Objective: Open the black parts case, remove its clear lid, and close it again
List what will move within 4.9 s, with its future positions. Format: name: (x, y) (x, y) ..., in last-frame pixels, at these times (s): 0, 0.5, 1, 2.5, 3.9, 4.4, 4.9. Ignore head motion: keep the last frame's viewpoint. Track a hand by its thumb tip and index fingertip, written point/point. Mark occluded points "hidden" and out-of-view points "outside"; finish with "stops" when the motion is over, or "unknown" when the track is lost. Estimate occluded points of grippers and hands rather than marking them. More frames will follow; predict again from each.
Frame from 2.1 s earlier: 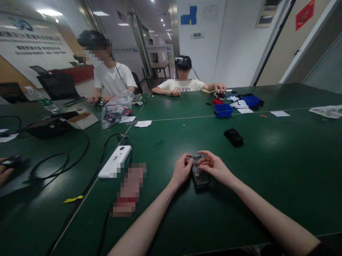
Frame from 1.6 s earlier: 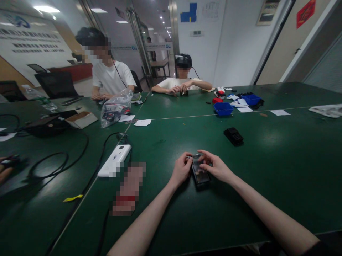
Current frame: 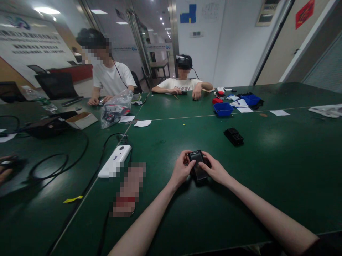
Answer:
black parts case with copper-colored parts: (199, 167) (211, 158) (253, 153) (260, 156) stops
black parts case with yellow parts: (234, 137) (234, 137) (234, 137) (201, 149) (198, 173) stops
clear plastic lid: (198, 166) (210, 157) hidden hidden hidden hidden hidden
clear plastic lid: hidden hidden hidden (233, 139) (206, 150) (208, 159) (207, 157)
left hand: (195, 161)/(193, 154) (195, 159)/(193, 152) (196, 160)/(195, 157) (191, 156)/(191, 151) (193, 158)/(194, 158) stops
right hand: (199, 163)/(197, 153) (211, 155)/(210, 145) (248, 157)/(242, 148) (205, 152)/(202, 145) (206, 158)/(206, 154) (211, 158)/(206, 149) (205, 155)/(207, 144)

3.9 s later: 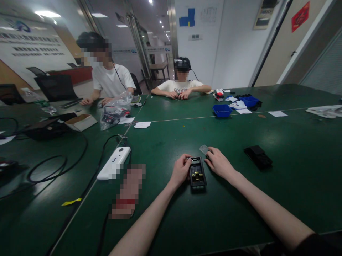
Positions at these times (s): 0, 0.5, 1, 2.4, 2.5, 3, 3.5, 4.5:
clear plastic lid: (205, 151) (207, 160) (206, 158) (197, 172) (198, 172) (197, 171) (196, 167) (196, 166)
right hand: (206, 159)/(205, 156) (210, 159)/(205, 150) (204, 156)/(206, 145) (197, 168)/(195, 157) (197, 168)/(194, 158) (198, 167)/(194, 157) (196, 163)/(193, 157) (196, 169)/(194, 155)

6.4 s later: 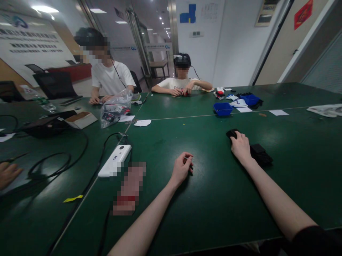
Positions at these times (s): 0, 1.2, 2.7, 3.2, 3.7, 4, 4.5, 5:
black parts case with copper-colored parts: (261, 154) (205, 166) (199, 174) stops
clear plastic lid: hidden (257, 157) (257, 157) (257, 157) (251, 153) (249, 151) (209, 170) (200, 165)
right hand: (233, 142)/(231, 139) (205, 158)/(202, 154) unknown

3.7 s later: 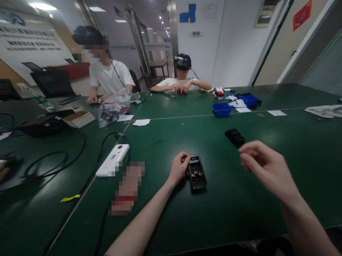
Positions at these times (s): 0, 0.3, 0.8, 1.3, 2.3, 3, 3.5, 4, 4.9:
black parts case with copper-colored parts: (197, 174) (196, 174) (197, 174) (197, 176) (197, 174) (197, 171) (196, 165) (213, 152) (252, 154)
clear plastic lid: (249, 153) (247, 151) (208, 170) (198, 165) (197, 172) (197, 170) (196, 164) (213, 152) hidden

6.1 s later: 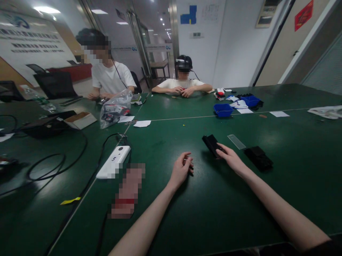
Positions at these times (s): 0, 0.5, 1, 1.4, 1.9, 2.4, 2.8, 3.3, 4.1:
black parts case with yellow parts: (212, 146) (194, 170) (197, 174) stops
clear plastic lid: (236, 142) (236, 142) (233, 142) (213, 151) (211, 158) (210, 159) (199, 168) (198, 172) (198, 173)
left hand: (192, 158)/(192, 154) (188, 156)/(190, 157) (192, 158)/(191, 160) stops
right hand: (217, 149)/(214, 143) (205, 162)/(200, 161) (221, 151)/(226, 142) (212, 157)/(212, 147) (213, 161)/(207, 152) (211, 153)/(209, 145) (200, 167)/(200, 153) (199, 170)/(195, 156) (199, 169)/(194, 158)

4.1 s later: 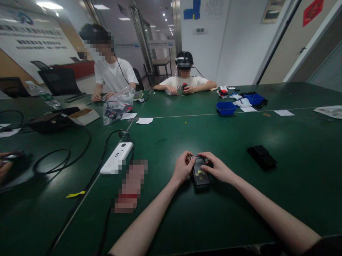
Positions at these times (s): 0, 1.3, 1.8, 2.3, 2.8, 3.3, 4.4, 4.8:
black parts case with copper-colored parts: (262, 156) (262, 156) (262, 156) (262, 156) (262, 156) (260, 151) (204, 173) (202, 175)
black parts case with yellow parts: (200, 173) (209, 152) (233, 139) (235, 136) stops
clear plastic lid: (200, 171) (208, 151) hidden hidden hidden hidden hidden hidden
left hand: (196, 158)/(194, 159) (197, 157)/(192, 151) (197, 157)/(194, 154) (198, 158)/(195, 155) (198, 158)/(196, 156) (196, 158)/(196, 157) (197, 157)/(197, 159) (196, 157)/(194, 161)
right hand: (201, 166)/(196, 155) (210, 155)/(208, 139) (235, 143)/(232, 139) (236, 144)/(232, 138) (244, 142)/(247, 135) (249, 146)/(256, 141) (205, 158)/(199, 159) (204, 161)/(199, 161)

